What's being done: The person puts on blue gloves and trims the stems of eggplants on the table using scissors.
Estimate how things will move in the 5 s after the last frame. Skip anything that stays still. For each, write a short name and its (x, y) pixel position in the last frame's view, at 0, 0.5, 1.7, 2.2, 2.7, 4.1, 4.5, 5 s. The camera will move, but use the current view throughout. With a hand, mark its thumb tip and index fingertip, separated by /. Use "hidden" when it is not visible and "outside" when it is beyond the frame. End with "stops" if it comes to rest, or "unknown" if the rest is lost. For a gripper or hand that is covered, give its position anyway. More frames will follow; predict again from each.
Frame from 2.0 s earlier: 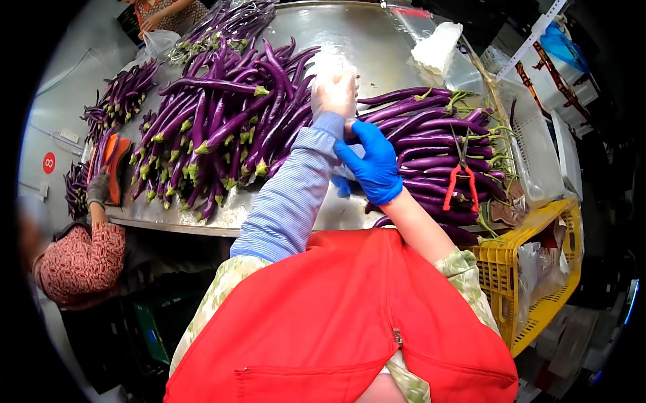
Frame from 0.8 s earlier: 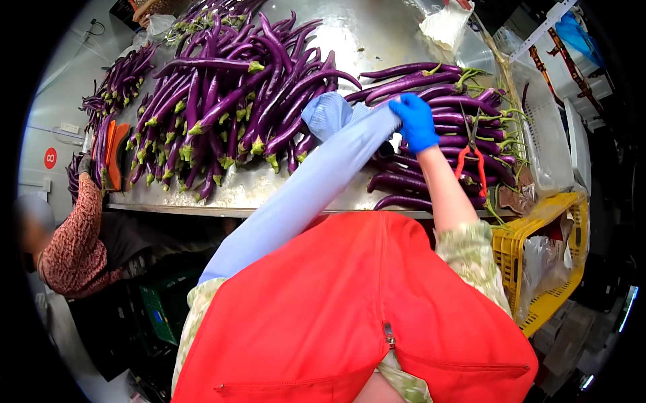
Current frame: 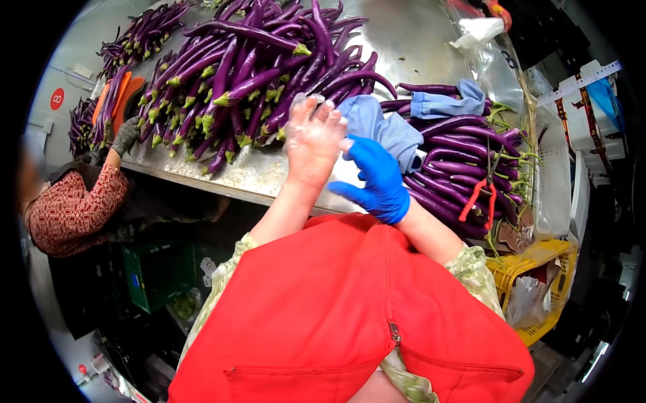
left hand: (291, 109)/(316, 100) (315, 81)/(337, 79) (367, 171)/(364, 162) (334, 128)/(338, 126) (386, 159)/(385, 150) (385, 132)/(377, 103) (377, 100)/(380, 103) (347, 85)/(352, 91)
right hand: (335, 178)/(345, 140) (339, 187)/(342, 182) (474, 124)/(478, 117) (398, 152)/(391, 142) (393, 158)/(394, 131) (435, 123)/(422, 114) (455, 102)/(445, 97) (432, 116)/(424, 114)

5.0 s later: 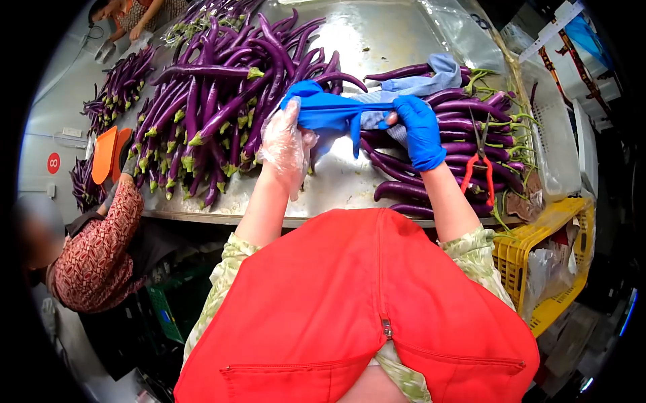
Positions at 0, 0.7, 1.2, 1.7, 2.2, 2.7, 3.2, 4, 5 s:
left hand: (296, 99)/(306, 101) (358, 131)/(353, 114) (350, 123)/(351, 127) (356, 133)/(354, 124) (302, 112)/(314, 104) (279, 103)/(277, 101) (302, 117)/(314, 118) (337, 188)/(336, 181) (366, 142)/(375, 132)
right hand: (394, 104)/(387, 104) (392, 99)/(375, 94) (374, 125)/(374, 120) (364, 134)/(358, 133) (387, 121)/(382, 115) (369, 106)/(352, 109) (380, 95)/(369, 98) (330, 149)/(331, 151) (338, 188)/(336, 184)

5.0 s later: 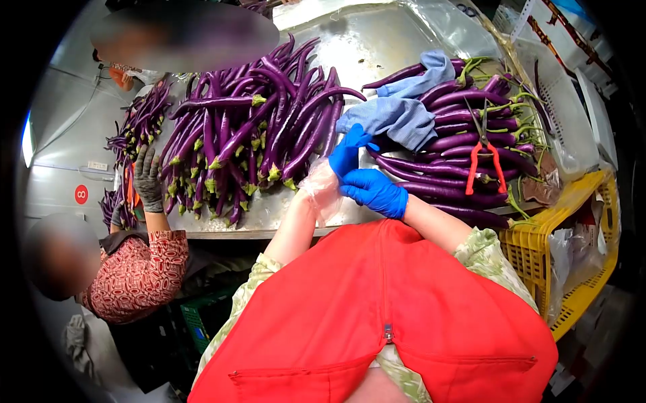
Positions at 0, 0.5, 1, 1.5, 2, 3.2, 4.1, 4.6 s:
blue striped sleeve cover: (422, 80) (422, 80) (422, 80) (422, 80) (422, 80) (399, 47) (436, 280) (469, 247)
blue striped sleeve cover: (396, 119) (396, 119) (396, 119) (396, 119) (396, 119) (369, 49) (417, 271) (452, 239)
left hand: (359, 146)/(369, 136) (362, 151)/(364, 130) (302, 93)/(325, 85) (342, 63)/(329, 55) (341, 89)/(331, 74) (335, 87)/(326, 66) (416, 288)/(433, 268) (472, 202)/(473, 189)
right hand: (341, 193)/(340, 189) (335, 197)/(333, 193) (326, 187)/(327, 187) (343, 125)/(336, 124) (312, 131)/(314, 128) (401, 31)/(401, 27) (425, 275)/(435, 268) (462, 243)/(468, 239)

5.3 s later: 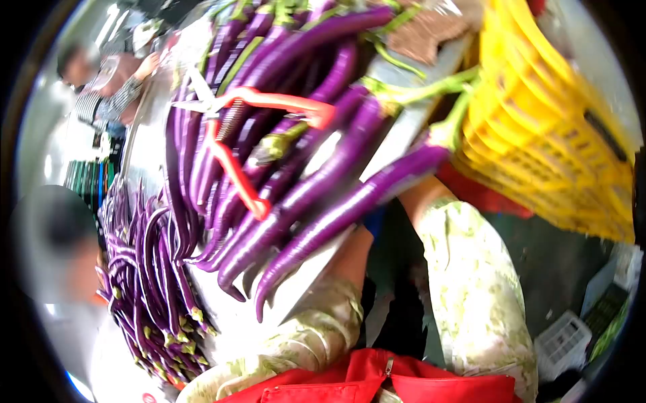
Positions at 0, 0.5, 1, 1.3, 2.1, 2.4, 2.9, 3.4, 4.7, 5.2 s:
red-handled scissors: (219, 115) (219, 115) (219, 115) (219, 115) (219, 115) (219, 115) (216, 109) (289, 90) (249, 41) (177, 52)
clear plastic bag: hidden hidden hidden hidden (605, 149) (619, 173) (625, 167) stops
bunch of long purple eggplants: hidden (187, 136) (187, 136) (187, 136) (187, 136) (187, 136) (187, 136) (191, 114) (182, 178) (148, 162)
left hand: (399, 174)/(396, 158) (408, 336)/(419, 319) outside (154, 350)/(148, 308) unknown
right hand: (371, 129)/(370, 121) (396, 229)/(393, 215) outside/(245, 402) unknown

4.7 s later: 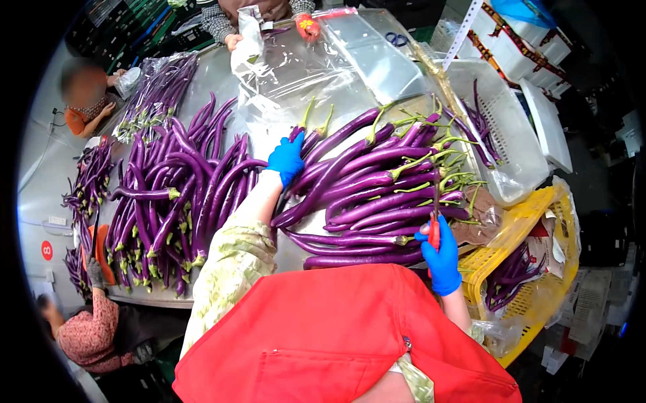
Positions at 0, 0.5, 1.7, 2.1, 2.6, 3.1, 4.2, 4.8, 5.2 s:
red-handled scissors: (435, 215) (419, 183) (450, 224) (447, 226) (445, 233) (437, 221) (429, 209) (439, 211) (443, 211)
bunch of long purple eggplants: (293, 154) (295, 134) (371, 191) (374, 194) (358, 192) (367, 209) (115, 201) (117, 170) (117, 170)
bunch of long purple eggplants: hidden hidden (341, 149) (341, 149) (341, 149) (341, 149) (341, 149) (341, 149) (339, 134)
left hand: (299, 160)/(300, 133) (312, 140)/(307, 129) (407, 200)/(409, 187) (407, 207)/(410, 194) (391, 206)/(393, 191) (405, 225)/(409, 210) (117, 217)/(105, 215) (223, 151)/(218, 141) (359, 130)/(360, 118)
right hand: (423, 242)/(433, 215) (418, 217)/(418, 191) (449, 253)/(454, 233) (446, 251)/(447, 235) (443, 259)/(443, 243) (434, 246)/(436, 225) (415, 230)/(418, 206) (426, 227)/(427, 212) (430, 226)/(432, 207)

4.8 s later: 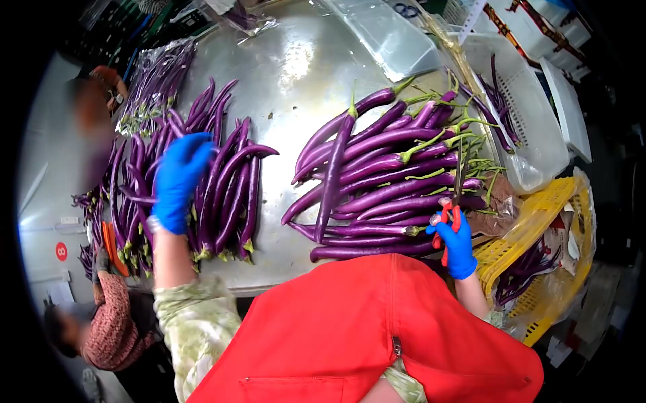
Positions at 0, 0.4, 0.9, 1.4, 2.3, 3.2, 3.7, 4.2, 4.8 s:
red-handled scissors: (454, 203) (461, 200) (451, 193) (458, 197) (457, 238) (465, 224) (447, 218) (449, 210) (472, 208)
bunch of long purple eggplants: (340, 141) (345, 114) (340, 94) (366, 139) (382, 177) (202, 134) (119, 191) (128, 188) hidden
left hand: (212, 147)/(208, 136) (366, 110)/(366, 97) (363, 93)/(359, 85) (396, 164)/(404, 138) (400, 203)/(404, 183) (184, 136)/(177, 119) (112, 195)/(117, 189) (131, 220)/(128, 205) (404, 144)/(405, 124)
right hand: (438, 221)/(440, 202) (443, 219)/(446, 198) (440, 214)/(446, 190) (447, 227)/(451, 202) (448, 261)/(448, 245) (447, 236)/(452, 213) (432, 235)/(437, 210) (434, 229)/(439, 206) (451, 223)/(459, 203)

